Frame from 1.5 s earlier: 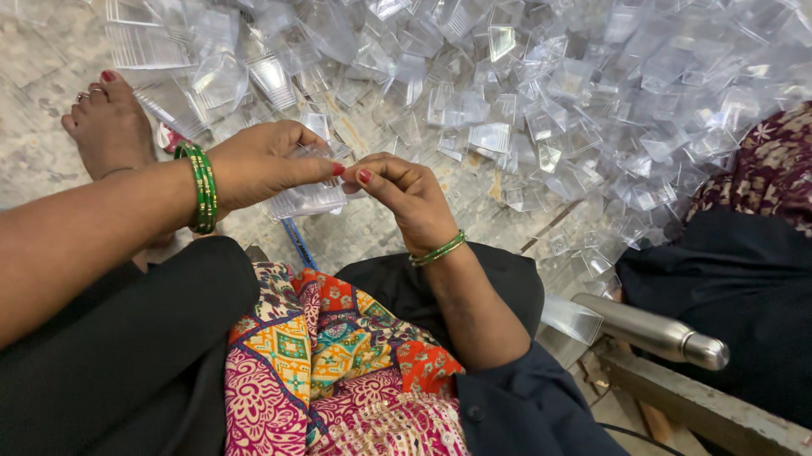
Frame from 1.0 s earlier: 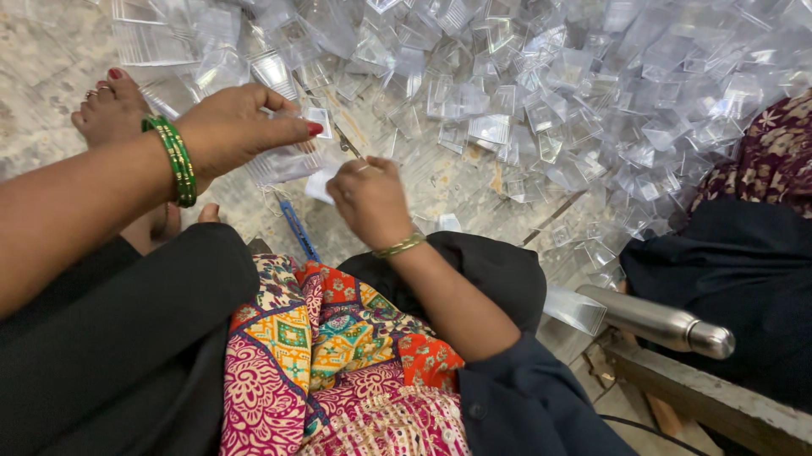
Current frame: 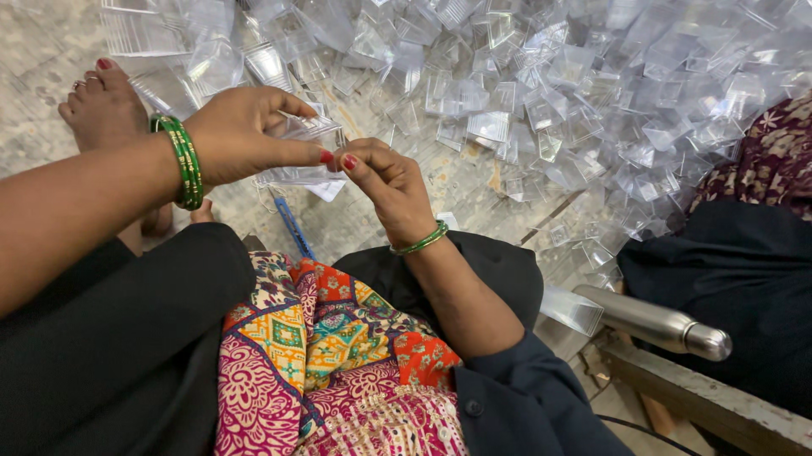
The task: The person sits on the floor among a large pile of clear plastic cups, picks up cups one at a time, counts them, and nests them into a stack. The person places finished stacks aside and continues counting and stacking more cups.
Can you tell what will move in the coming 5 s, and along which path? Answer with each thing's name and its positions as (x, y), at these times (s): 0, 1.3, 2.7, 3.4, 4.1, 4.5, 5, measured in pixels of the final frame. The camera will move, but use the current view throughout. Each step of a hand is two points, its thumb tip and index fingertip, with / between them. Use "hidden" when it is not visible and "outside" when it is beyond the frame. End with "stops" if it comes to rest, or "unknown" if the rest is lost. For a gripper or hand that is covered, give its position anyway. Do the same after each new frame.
single clear plastic cup: hidden hidden hidden hidden hidden (326, 51) (312, 112)
left hand: (319, 159)/(302, 121) (319, 158)/(296, 109) (331, 157)/(314, 109) (294, 101)/(270, 75) (267, 84)/(248, 64) (302, 123)/(251, 59) (331, 133)/(324, 99)
right hand: (348, 164)/(335, 169) (348, 162)/(341, 166) (346, 169)/(337, 175) (318, 197)/(327, 192) (344, 124)/(343, 97) (333, 77)/(334, 73) (388, 152)/(401, 133)

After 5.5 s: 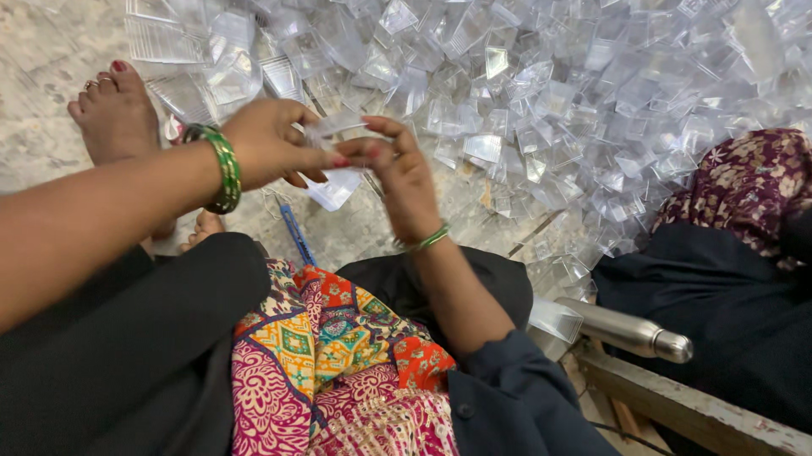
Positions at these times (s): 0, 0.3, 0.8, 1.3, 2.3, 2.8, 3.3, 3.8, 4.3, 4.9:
single clear plastic cup: (336, 129) (366, 141) hidden hidden hidden hidden hidden hidden hidden hidden
left hand: (337, 165)/(321, 135) (319, 137)/(299, 98) (279, 100)/(259, 80) (253, 94)/(237, 78) (280, 86)/(287, 114) (279, 103)/(281, 113) (281, 106)/(279, 117) (279, 111)/(276, 118) (284, 116)/(282, 122) (278, 117)/(276, 120)
right hand: (379, 150)/(384, 124) (363, 173)/(373, 146) (318, 164)/(323, 134) (231, 163)/(244, 131) (345, 212)/(335, 193) (354, 197)/(357, 177) (417, 145)/(433, 129) (400, 147)/(405, 146) (341, 200)/(352, 169) (316, 217)/(342, 171)

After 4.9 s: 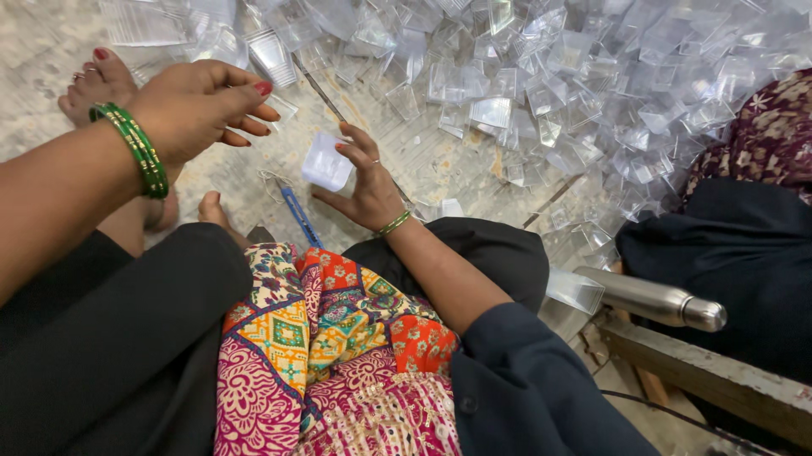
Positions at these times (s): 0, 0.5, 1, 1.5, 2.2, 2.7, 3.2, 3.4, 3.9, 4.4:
tall stack of nested clear cups: (327, 162) (343, 150) (324, 171) (195, 27) outside outside outside outside hidden hidden
left hand: (262, 90)/(264, 95) (288, 187)/(268, 79) (307, 246)/(306, 98) (146, 18)/(168, 15) (201, 69)/(191, 48) unknown
right hand: (318, 195)/(338, 145) (339, 169)/(371, 118) (364, 171)/(328, 142) (407, 127)/(369, 122) (420, 128)/(407, 125) (425, 127)/(417, 124) (418, 131)/(415, 129) (414, 134)/(412, 132) (396, 142)/(397, 137) (336, 189)/(344, 163)

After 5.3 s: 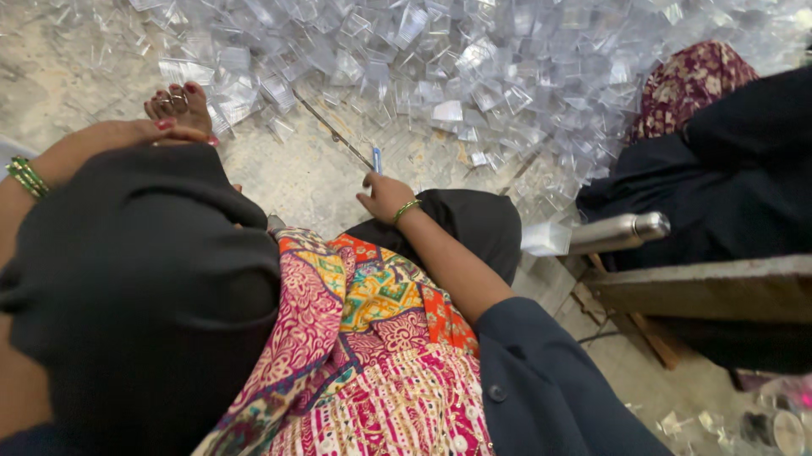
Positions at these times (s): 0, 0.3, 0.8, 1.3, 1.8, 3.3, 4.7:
blue utility knife: (377, 165) (375, 174) (377, 174) (398, 172) stops
left hand: (163, 126)/(193, 125) (152, 110)/(189, 120) (139, 114)/(183, 129) (145, 149)/(173, 155) (153, 154)/(163, 156) (247, 167)/(194, 141) (384, 233)/(354, 217)
right hand: (358, 198)/(367, 185) (364, 214)/(378, 196) (363, 213)/(367, 192) (368, 223)/(366, 205) (424, 237)/(428, 219) (408, 131)/(413, 120) (520, 29)/(549, 43)

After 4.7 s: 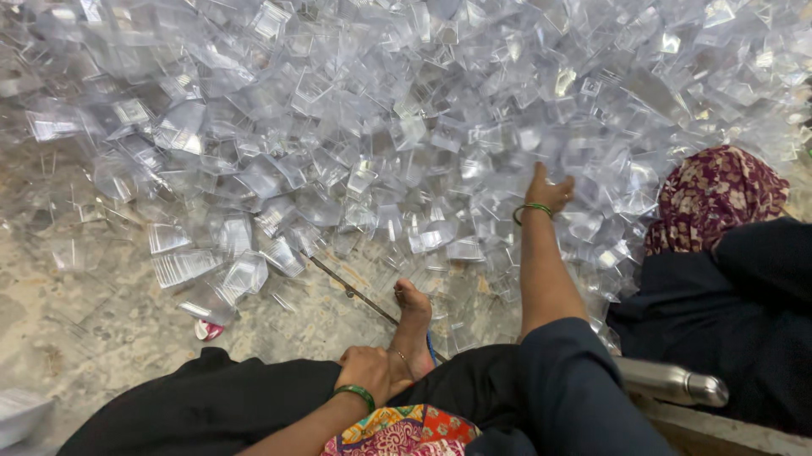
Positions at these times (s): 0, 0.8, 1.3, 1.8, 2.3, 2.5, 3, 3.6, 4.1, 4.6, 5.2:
stack of nested clear cups: hidden hidden hidden hidden (389, 168) (389, 168) (389, 168) (389, 168) (396, 151) (432, 185) (434, 363)
left hand: (410, 384)/(374, 363) (408, 381)/(373, 366) (412, 390)/(375, 368) (414, 384)/(373, 363) (417, 376)/(381, 362) (415, 372)/(390, 364) (417, 368)/(394, 365) (416, 376)/(383, 365) (414, 375)/(383, 364) (413, 374)/(385, 363) (404, 368)/(379, 361)
right hand: (533, 152)/(563, 158) (352, 236)/(363, 193) (517, 120)/(557, 132) (439, 120)/(493, 103) (355, 204)/(374, 168) (328, 229)/(342, 186) (460, 191)/(481, 181) (433, 169)/(468, 162) (382, 163)/(420, 132) (438, 167)/(437, 163) (445, 316)/(433, 286)

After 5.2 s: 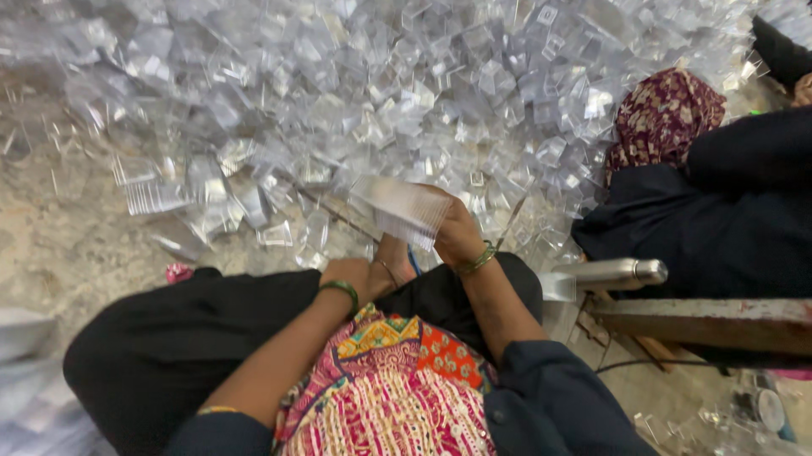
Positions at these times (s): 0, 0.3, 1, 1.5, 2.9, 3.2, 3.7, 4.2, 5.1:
stack of nested clear cups: (409, 210) (398, 299) (357, 294) (352, 298) (327, 304) (331, 286) (339, 287) stops
left hand: (390, 281)/(367, 280) (348, 254)/(371, 262) (344, 302)/(356, 268) (354, 308)/(352, 272) (315, 275)/(338, 254) (318, 268)/(320, 240) (333, 274)/(328, 246) (342, 274)/(332, 246) (336, 267)/(328, 241)
right hand: (421, 213)/(410, 190) (417, 289)/(393, 267) (397, 254)/(388, 240) (376, 291)/(361, 261) (348, 286)/(354, 234) (329, 303)/(343, 240) (346, 306)/(339, 248) stops

